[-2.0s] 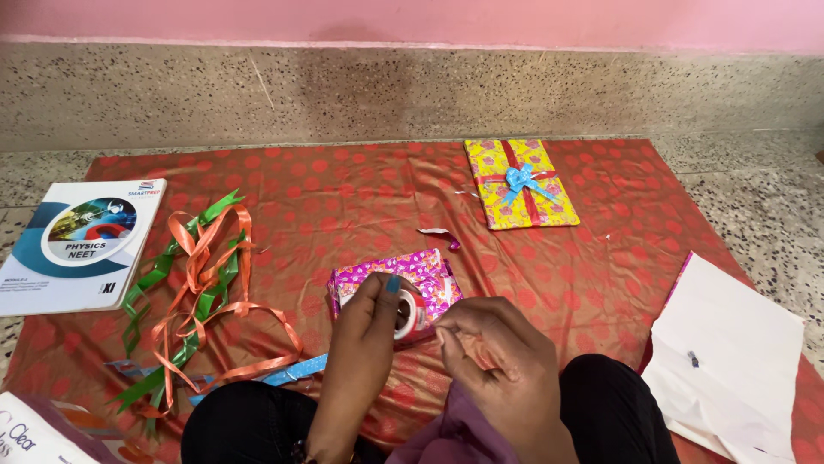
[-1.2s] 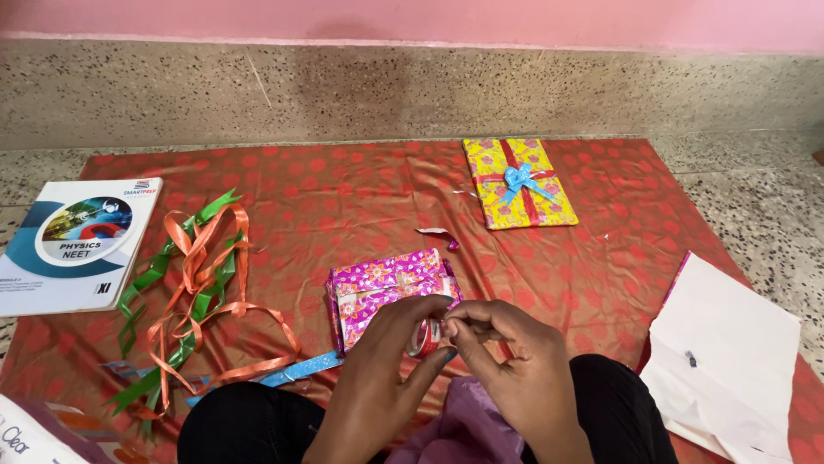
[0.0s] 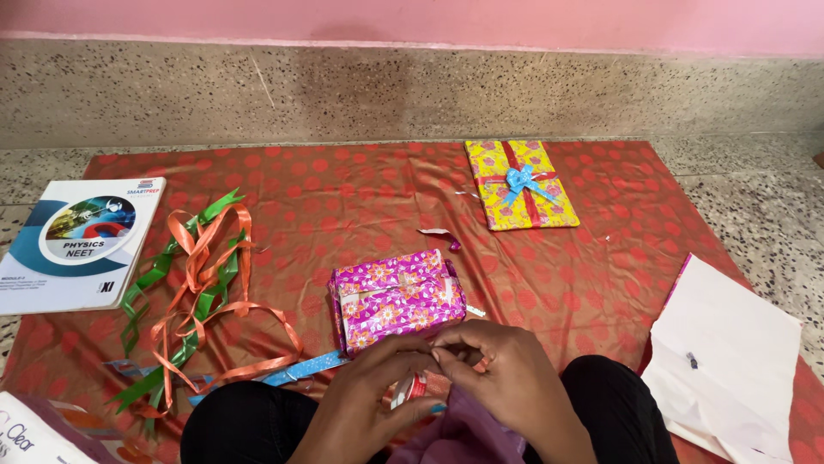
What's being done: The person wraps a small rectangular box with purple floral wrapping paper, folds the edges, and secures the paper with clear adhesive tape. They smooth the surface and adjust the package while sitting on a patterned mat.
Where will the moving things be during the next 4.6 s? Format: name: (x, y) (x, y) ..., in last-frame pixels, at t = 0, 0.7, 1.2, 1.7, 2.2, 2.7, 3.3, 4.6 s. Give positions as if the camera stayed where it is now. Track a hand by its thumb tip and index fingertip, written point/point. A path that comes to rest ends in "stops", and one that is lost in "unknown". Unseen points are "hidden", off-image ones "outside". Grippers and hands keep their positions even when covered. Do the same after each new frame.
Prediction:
small red and white tape roll: (408, 388) (409, 389) (415, 398) (378, 386) (386, 354) (413, 344) (420, 331) (422, 330)
left hand: (439, 405)/(434, 364) (433, 409)/(437, 369) (439, 413)/(441, 365) (391, 379)/(388, 348) (387, 354)/(377, 307) (434, 364)/(409, 300) (431, 341)/(419, 282) (437, 342)/(425, 277)
right hand: (440, 357)/(439, 342) (435, 359)/(434, 346) (439, 362)/(439, 347) (502, 323)/(502, 310) (432, 373)/(434, 330) (426, 380)/(422, 330) (458, 343)/(447, 323) (476, 323)/(479, 315)

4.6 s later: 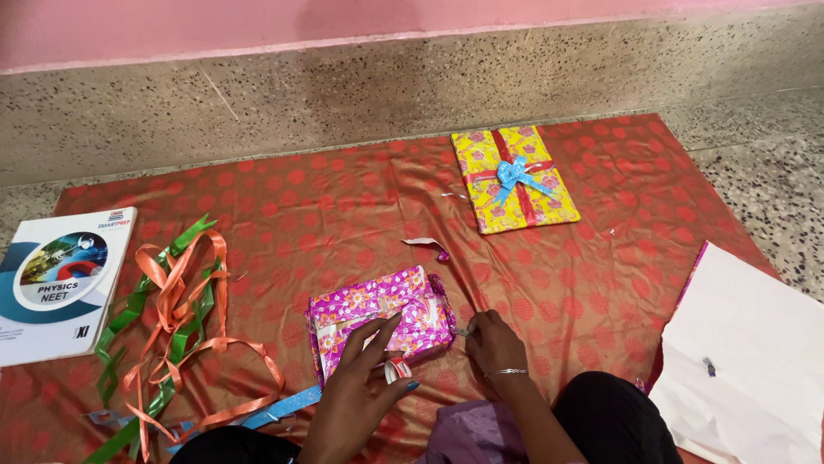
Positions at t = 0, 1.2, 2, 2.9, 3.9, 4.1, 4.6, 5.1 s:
small red and white tape roll: (398, 371) (385, 447) (386, 454) (497, 348) (506, 345) stops
small metal cutter blade: (463, 331) hidden (476, 372) (456, 390) (453, 383) (451, 382) (447, 384) (420, 399)
left hand: (414, 384)/(399, 311) (422, 426)/(416, 341) (417, 426)/(409, 339) (424, 407)/(406, 336) (399, 379)/(403, 343) (399, 378)/(402, 339) (390, 378)/(400, 337) (375, 397)/(380, 361)
right hand: (470, 339)/(474, 331) (420, 399)/(410, 388) (488, 371)/(482, 355) (490, 350)/(498, 342) (460, 382)/(468, 372) (461, 382)/(468, 375) stops

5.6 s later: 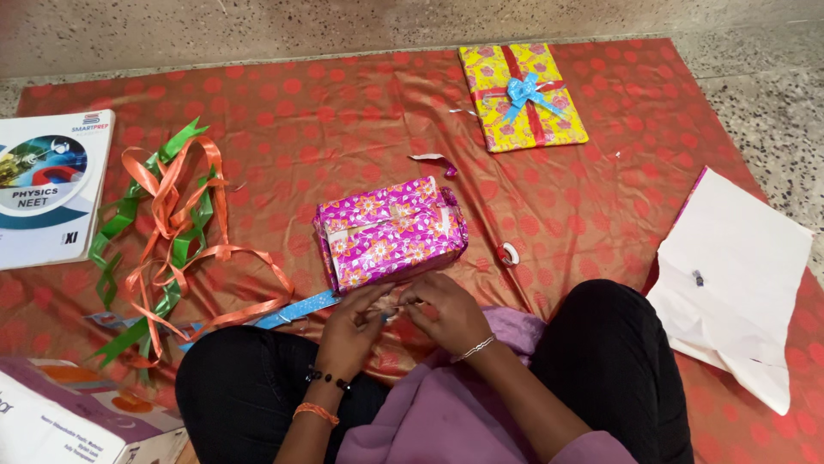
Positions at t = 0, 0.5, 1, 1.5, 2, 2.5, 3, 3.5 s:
right hand: (407, 310)/(408, 298) (402, 311)/(399, 300) (399, 315)/(397, 306) (400, 319)/(395, 308) (397, 320)/(393, 308) (402, 313)/(400, 300) (403, 315)/(399, 305) (399, 317)/(397, 308)

